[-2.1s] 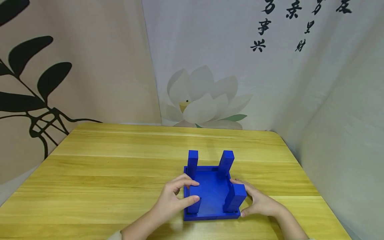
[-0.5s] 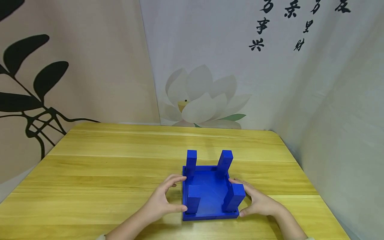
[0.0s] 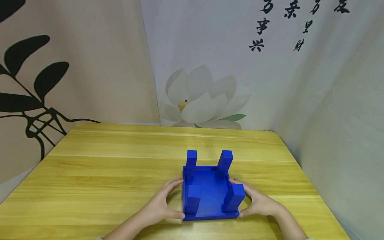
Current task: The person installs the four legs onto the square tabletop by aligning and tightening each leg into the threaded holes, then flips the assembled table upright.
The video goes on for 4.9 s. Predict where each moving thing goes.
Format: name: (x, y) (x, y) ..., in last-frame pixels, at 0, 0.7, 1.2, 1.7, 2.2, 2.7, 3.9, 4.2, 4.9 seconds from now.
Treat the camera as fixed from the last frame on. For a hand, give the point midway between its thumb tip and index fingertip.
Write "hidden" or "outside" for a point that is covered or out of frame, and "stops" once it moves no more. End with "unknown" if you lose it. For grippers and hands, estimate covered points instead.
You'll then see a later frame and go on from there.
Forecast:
small blue square table: (210, 191) (210, 191) (210, 191) (209, 190) (210, 189) (210, 186) (213, 174) (213, 171) (213, 165)
left hand: (181, 196) (182, 200) (182, 200) (182, 201) (181, 198) (181, 193) (182, 172) (183, 170) (185, 168)
right hand: (231, 197) (231, 197) (230, 196) (229, 197) (230, 199) (231, 192) (235, 180) (232, 177) (229, 170)

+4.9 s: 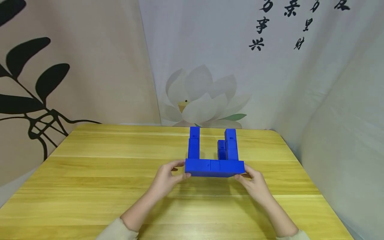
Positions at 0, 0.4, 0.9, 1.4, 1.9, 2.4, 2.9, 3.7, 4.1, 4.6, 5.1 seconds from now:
left hand: (186, 168) (186, 165) (187, 163) (187, 162) (186, 159) (183, 154) (185, 151) stops
right hand: (230, 170) (229, 167) (228, 166) (230, 166) (234, 163) (234, 158) (237, 155) (235, 154) stops

